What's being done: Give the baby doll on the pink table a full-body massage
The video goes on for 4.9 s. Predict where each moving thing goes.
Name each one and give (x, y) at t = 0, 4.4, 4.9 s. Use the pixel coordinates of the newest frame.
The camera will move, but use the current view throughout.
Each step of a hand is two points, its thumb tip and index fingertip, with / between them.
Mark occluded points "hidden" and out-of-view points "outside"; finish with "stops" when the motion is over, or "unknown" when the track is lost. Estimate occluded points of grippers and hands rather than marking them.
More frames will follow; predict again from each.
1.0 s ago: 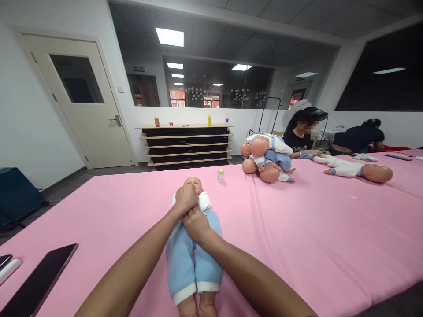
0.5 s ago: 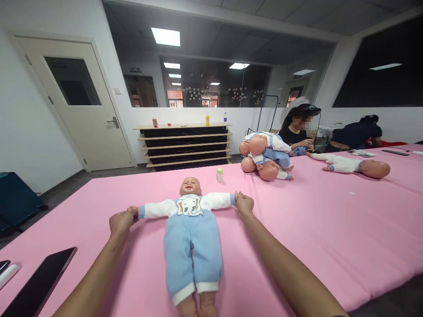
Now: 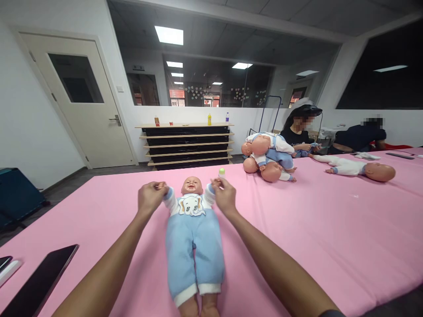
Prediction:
right hand: (216, 184)/(214, 181) (238, 203)/(245, 200) (214, 216)/(221, 201)

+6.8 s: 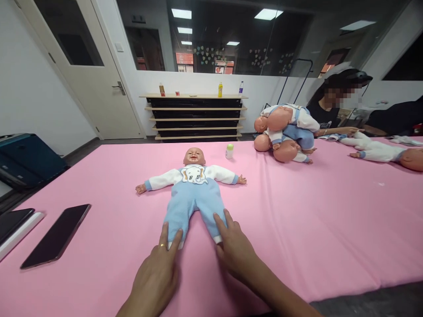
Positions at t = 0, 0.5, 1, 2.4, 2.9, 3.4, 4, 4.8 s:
left hand: (168, 260)/(182, 231) (184, 253)/(184, 227) (182, 265)/(173, 242) (171, 268)/(164, 256) (142, 225)/(134, 212) (149, 190)/(146, 186) (193, 160)/(192, 160) (146, 177)/(146, 177)
right hand: (223, 244)/(216, 215) (217, 245)/(215, 220) (219, 255)/(228, 228) (239, 188)/(242, 178) (241, 184)/(247, 176) (240, 184)/(238, 179) (200, 168)/(197, 163) (240, 169)/(242, 169)

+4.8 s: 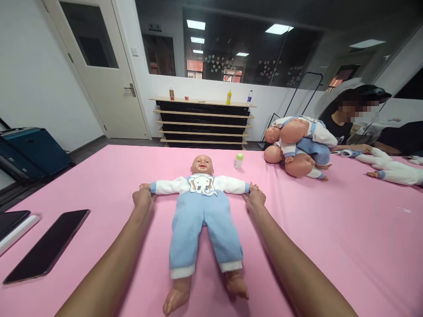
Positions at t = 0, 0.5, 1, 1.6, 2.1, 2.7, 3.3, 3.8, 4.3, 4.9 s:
baby doll in blue and white elephant romper: (204, 212) (203, 213) (202, 210) (201, 206) (203, 210) (201, 206) (201, 206) (201, 206) (202, 210) (201, 203)
left hand: (151, 184)/(151, 183) (182, 158)/(178, 159) (187, 165)/(184, 168) (166, 187)/(166, 181) (162, 210)/(162, 216) (186, 158)/(185, 160) (179, 160)/(177, 160) (158, 207)/(159, 213) (158, 200)/(158, 203) (183, 162)/(182, 166)
right hand: (252, 181)/(253, 182) (229, 159)/(229, 156) (219, 167)/(220, 167) (239, 183)/(238, 186) (243, 211)/(241, 213) (224, 161)/(223, 163) (228, 162)/(226, 164) (245, 201)/(242, 206) (245, 206)/(242, 208) (222, 164)/(222, 167)

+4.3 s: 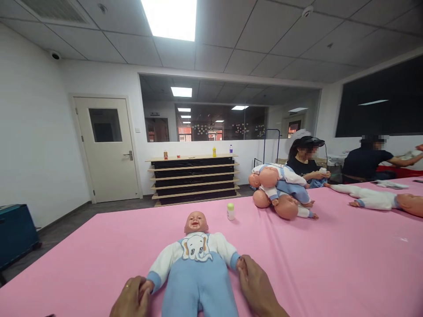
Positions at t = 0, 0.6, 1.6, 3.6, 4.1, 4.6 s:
baby doll in blue and white elephant romper: (198, 279) (198, 272) (198, 280) (191, 283) (188, 282) (196, 281)
left hand: (149, 275)/(148, 280) (176, 221)/(175, 225) (149, 284)/(148, 290) unknown
right hand: (242, 264)/(241, 268) (214, 217)/(215, 220) (240, 260)/(240, 264) (243, 229)/(244, 228) (242, 228)/(245, 227) (226, 218)/(225, 217)

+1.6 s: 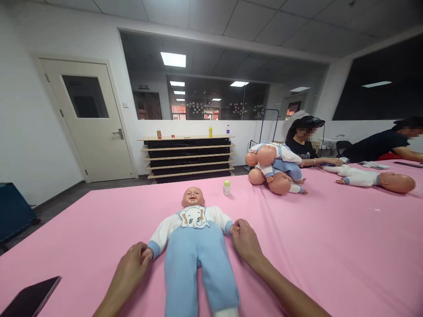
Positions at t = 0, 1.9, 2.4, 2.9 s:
baby doll in blue and white elephant romper: (196, 247) (189, 249) (187, 248) (195, 248)
right hand: (236, 229)/(236, 232) (238, 203)/(239, 203) (238, 203)/(240, 202) (223, 194)/(222, 192)

